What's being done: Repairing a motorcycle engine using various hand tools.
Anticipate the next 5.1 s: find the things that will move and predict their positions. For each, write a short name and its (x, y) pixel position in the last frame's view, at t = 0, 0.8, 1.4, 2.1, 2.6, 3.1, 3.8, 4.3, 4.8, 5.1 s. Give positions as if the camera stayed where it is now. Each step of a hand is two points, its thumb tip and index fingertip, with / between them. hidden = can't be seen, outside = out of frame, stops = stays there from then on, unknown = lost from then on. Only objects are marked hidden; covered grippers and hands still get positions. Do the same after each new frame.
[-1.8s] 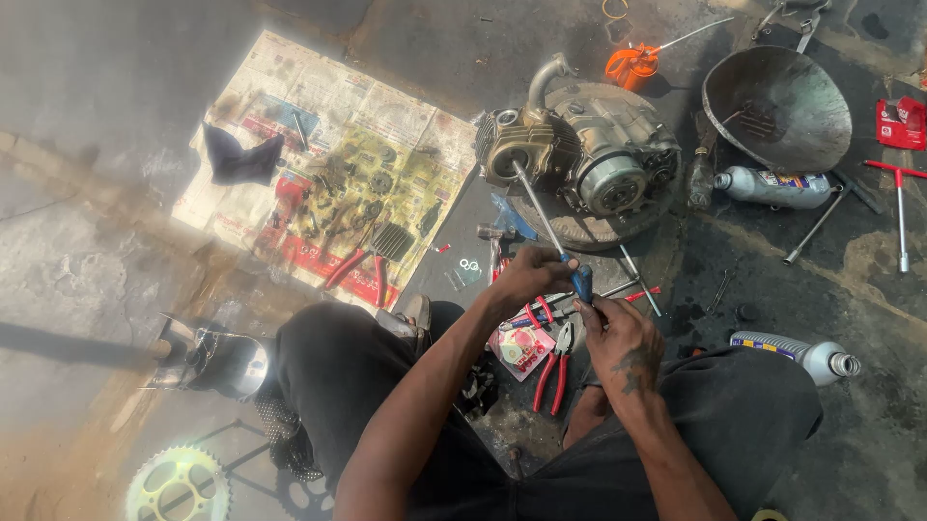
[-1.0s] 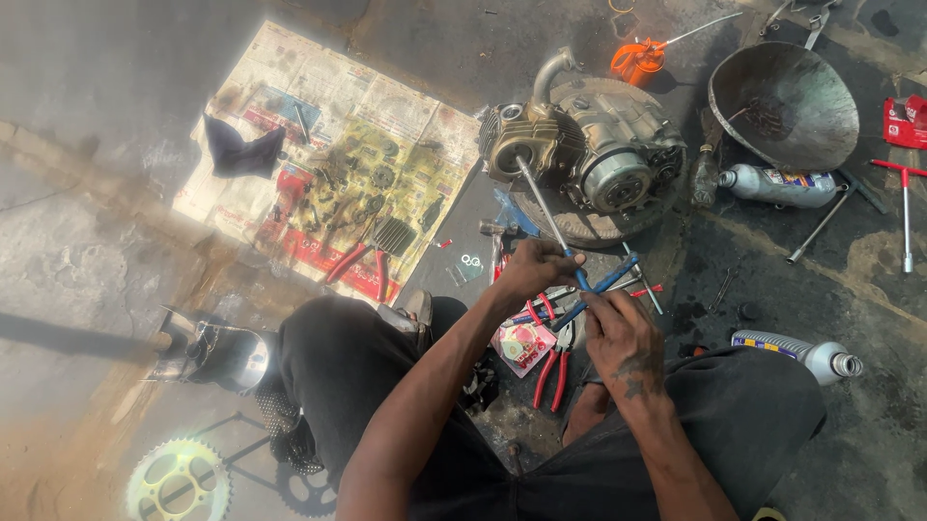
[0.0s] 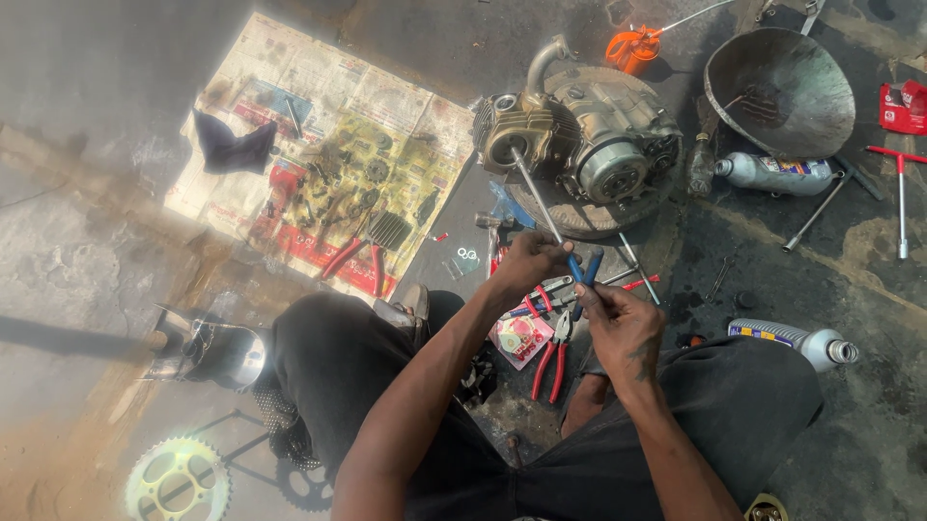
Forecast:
blue-handled T socket wrench: (550, 221) (545, 220) (547, 217) (549, 232) (541, 220) (542, 221) (541, 220) (542, 220) (552, 229) (542, 295)
left hand: (570, 246)/(566, 253) (566, 240)/(562, 248) (564, 239)/(561, 251) (570, 258)/(565, 275) (562, 243)/(564, 255) (559, 242)/(563, 251) (559, 237)/(562, 247) (560, 237)/(561, 247) (563, 245)/(560, 254) (562, 317)/(559, 327)
right hand: (580, 292)/(585, 288) (587, 302)/(590, 281) (579, 301)/(589, 287) (572, 308)/(582, 297) (571, 300)/(574, 285) (570, 302)/(576, 284) (568, 300)/(588, 292) (596, 303)/(584, 272) (587, 313)/(583, 281) (643, 285)/(637, 265)

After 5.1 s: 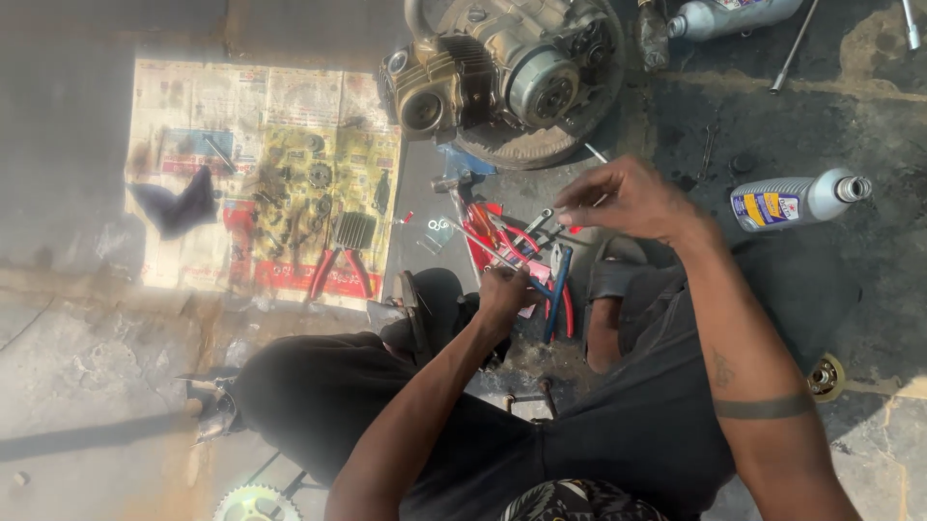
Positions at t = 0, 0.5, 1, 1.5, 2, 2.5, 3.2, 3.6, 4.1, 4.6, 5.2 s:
blue-handled T socket wrench: (498, 256) (503, 290) (500, 283) (488, 296) stops
silver sliding T-bar socket wrench: (558, 219) (558, 219) (591, 229) (546, 177) (456, 227) (461, 183) (460, 174) (455, 171) (450, 169) (446, 161) (442, 160)
left hand: (526, 270)/(529, 279) (538, 341)/(518, 315) (539, 323)/(527, 307) (517, 226)/(522, 242) (434, 148)/(445, 145) (465, 154)/(468, 159) (486, 156)/(482, 156) (478, 153)/(474, 150) (469, 147)/(471, 149) (498, 169)/(502, 189) (495, 171)/(501, 187)
right hand: (570, 222)/(558, 203) (605, 200)/(604, 208) (612, 196)/(614, 209) (588, 122)/(581, 131) (543, 322)/(510, 275) (531, 266)/(525, 232) (530, 247)/(514, 225) (531, 247)/(500, 226) (522, 251)/(487, 229) (524, 228)/(505, 204) (505, 234)/(530, 224)

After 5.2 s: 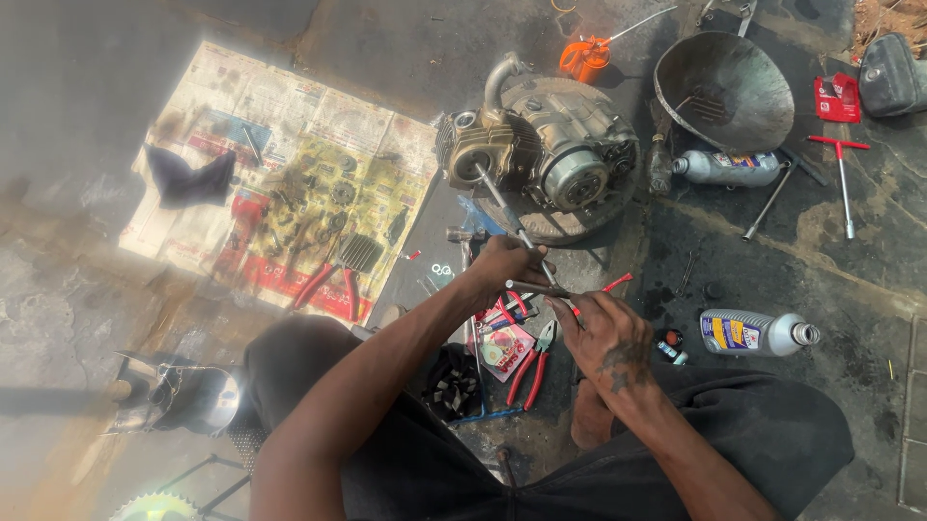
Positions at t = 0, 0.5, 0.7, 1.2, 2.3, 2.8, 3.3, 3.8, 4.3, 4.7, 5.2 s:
right hand: (553, 307)/(575, 303) (555, 298)/(576, 299) (556, 293)/(571, 315) (559, 311)/(566, 282) (571, 312)/(561, 280) (560, 308)/(567, 293) (566, 314)/(550, 288) (566, 308)/(564, 284) (550, 311)/(573, 296) (554, 302)/(567, 304) (559, 296)/(569, 309)

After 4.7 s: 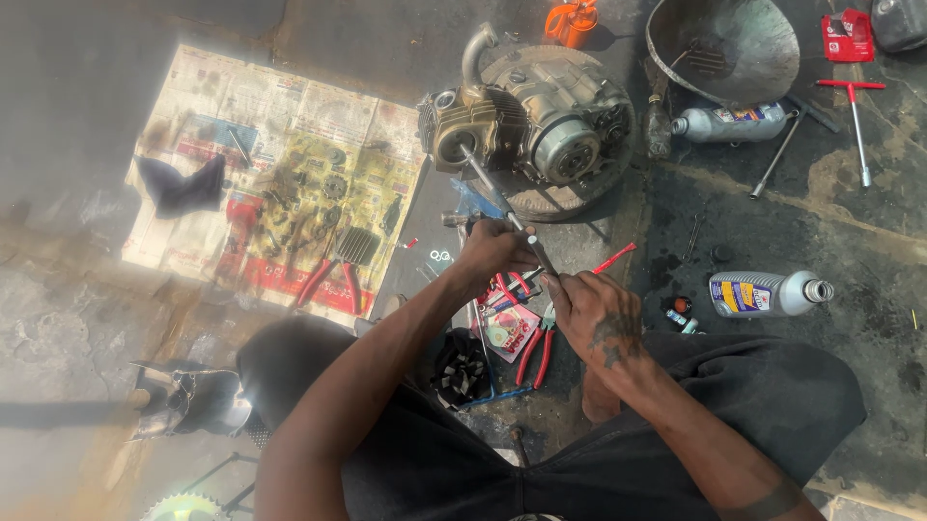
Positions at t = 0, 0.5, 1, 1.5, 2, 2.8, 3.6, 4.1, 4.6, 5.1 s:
right hand: (547, 284)/(561, 285) (552, 277)/(564, 290) (546, 290)/(559, 265) (547, 270)/(548, 287) (550, 283)/(563, 263) (541, 281)/(552, 275) (554, 284)/(545, 255) (534, 281)/(543, 277) (552, 290)/(535, 264) (541, 283)/(545, 267)

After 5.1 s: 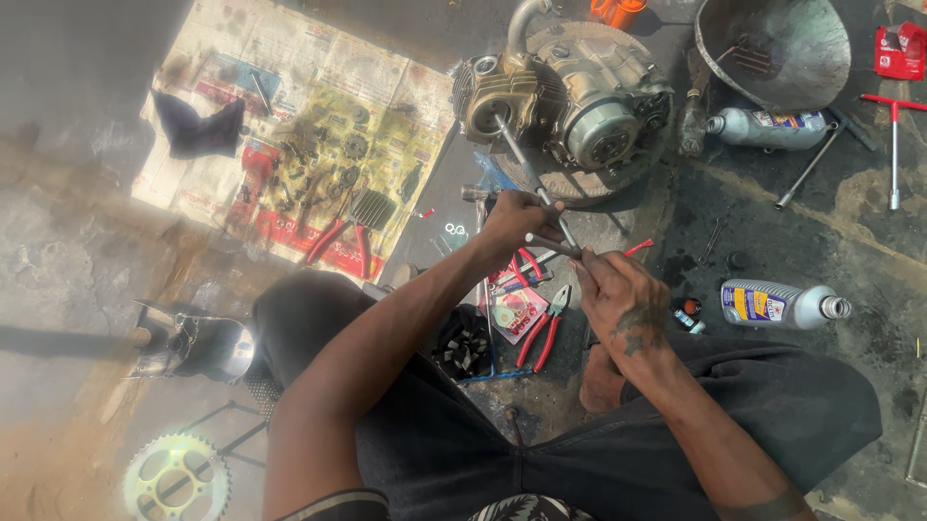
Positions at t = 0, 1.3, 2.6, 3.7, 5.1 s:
right hand: (578, 266)/(584, 251) (571, 253)/(582, 267) (575, 261)/(591, 249) (580, 269)/(594, 240) (590, 265)/(580, 230)

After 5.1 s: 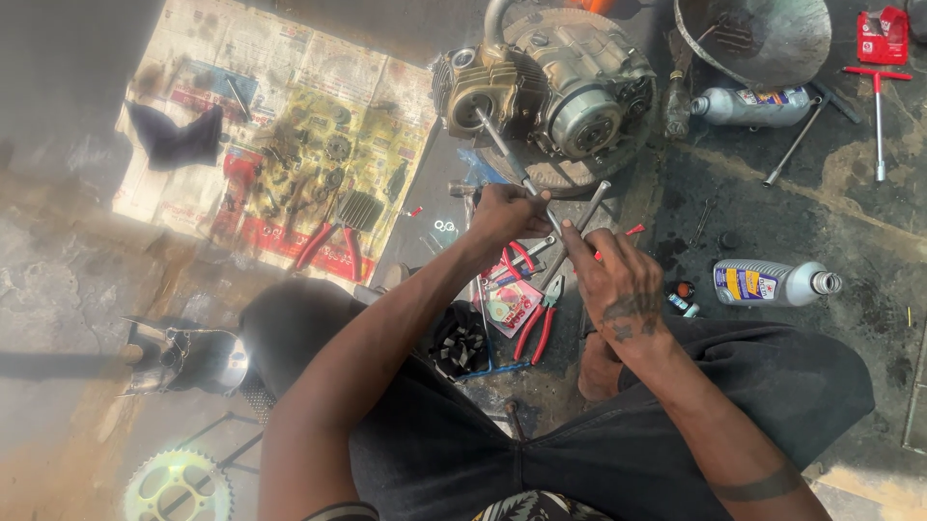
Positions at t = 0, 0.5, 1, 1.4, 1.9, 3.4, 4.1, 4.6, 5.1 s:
right hand: (577, 259)/(565, 224) (563, 264)/(572, 226) (559, 263)/(577, 229) (559, 261)/(580, 233) (555, 259)/(577, 236) (559, 259)/(570, 233) (560, 267)/(563, 237) stops

